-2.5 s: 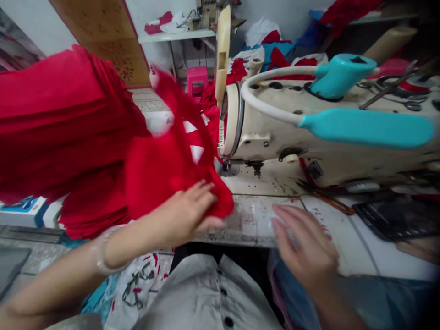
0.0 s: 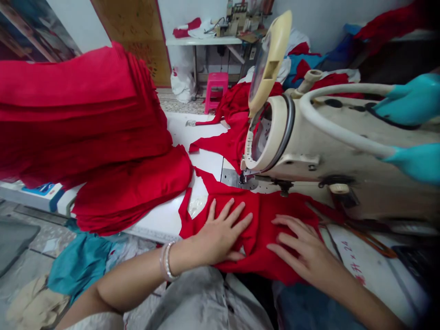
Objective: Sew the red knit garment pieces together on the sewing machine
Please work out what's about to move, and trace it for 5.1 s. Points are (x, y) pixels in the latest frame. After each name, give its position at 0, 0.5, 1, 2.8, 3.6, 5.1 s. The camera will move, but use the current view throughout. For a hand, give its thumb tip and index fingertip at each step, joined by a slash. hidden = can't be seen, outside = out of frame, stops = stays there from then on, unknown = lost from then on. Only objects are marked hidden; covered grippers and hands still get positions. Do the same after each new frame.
red knit garment panel with straps: (251, 225) (245, 229) (244, 221) (243, 220) (247, 213) (235, 212)
left hand: (235, 256)/(248, 212) (211, 228)/(225, 187) (221, 227)/(221, 184) (183, 159)/(181, 155) (264, 248)/(258, 236) (231, 251)/(231, 241)
right hand: (273, 242)/(277, 247) (280, 247)/(283, 248) (301, 183)/(292, 188) (316, 158)/(296, 147) (302, 263)/(287, 253) (286, 314)/(279, 311)

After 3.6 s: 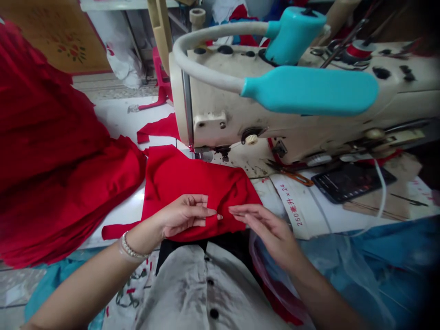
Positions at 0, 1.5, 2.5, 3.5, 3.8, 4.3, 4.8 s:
red knit garment panel with straps: (196, 188) (195, 191) (197, 198) (190, 204) stops
small rounded red fabric piece: hidden hidden hidden hidden (103, 181) outside outside
left hand: (216, 214)/(213, 205) (183, 228)/(185, 218) (198, 190)/(216, 188) (121, 155)/(125, 148) (100, 140)/(104, 139) outside outside
right hand: (246, 215)/(236, 211) (247, 258)/(244, 257) (252, 221)/(248, 217) (255, 233)/(241, 225) (229, 220)/(219, 216) outside unknown

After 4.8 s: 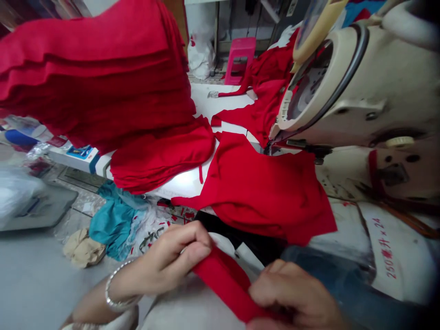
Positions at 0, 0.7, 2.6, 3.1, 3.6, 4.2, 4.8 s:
red knit garment panel with straps: (265, 192) (265, 192) (252, 186) (257, 171) (250, 169) (242, 168) (246, 183)
small rounded red fabric piece: (227, 282) (233, 220) (250, 193) hidden hidden hidden hidden
left hand: (212, 269)/(207, 274) (211, 200)/(208, 203) (251, 183)/(262, 184) (254, 155)/(259, 152) unknown

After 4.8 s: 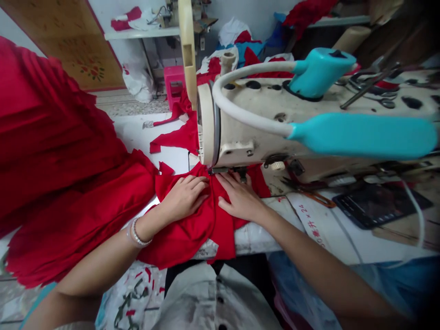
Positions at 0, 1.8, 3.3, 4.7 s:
red knit garment panel with straps: (203, 209) (206, 235) (205, 220) (212, 212)
left hand: (208, 195)/(208, 190) (186, 206)/(194, 196) (199, 249)/(212, 236) (199, 219)/(210, 207)
right hand: (221, 196)/(216, 174) outside/(165, 302) (231, 253)/(222, 247) (240, 194)/(226, 191)

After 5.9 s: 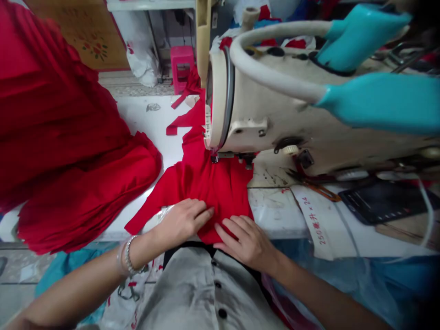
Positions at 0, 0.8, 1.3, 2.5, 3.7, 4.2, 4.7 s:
red knit garment panel with straps: (206, 191) (210, 199) (213, 194) (202, 178) (200, 168) stops
left hand: (209, 213)/(212, 205) (208, 219)/(212, 215) (216, 224)/(217, 221) (208, 198)/(214, 196) (209, 177)/(207, 175) (211, 182)/(214, 171) (208, 176)/(214, 171)
right hand: (215, 241)/(215, 226) (211, 251)/(208, 232) (210, 250)/(207, 234) (221, 176)/(213, 171) (231, 168)/(225, 167) (220, 176)/(214, 161) (380, 185)/(370, 163)

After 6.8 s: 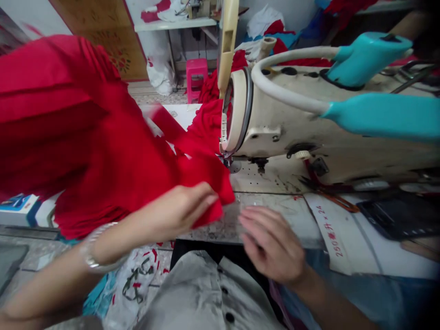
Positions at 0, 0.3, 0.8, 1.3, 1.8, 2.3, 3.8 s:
red knit garment panel with straps: hidden (208, 205) (209, 206) (206, 205) (211, 208) (238, 223) (221, 207)
right hand: (241, 228)/(236, 217) (226, 237)/(225, 233) (225, 225)/(223, 217) (218, 221)/(219, 210) (234, 218)/(221, 204) (300, 220)/(291, 207) (224, 210)/(216, 194)

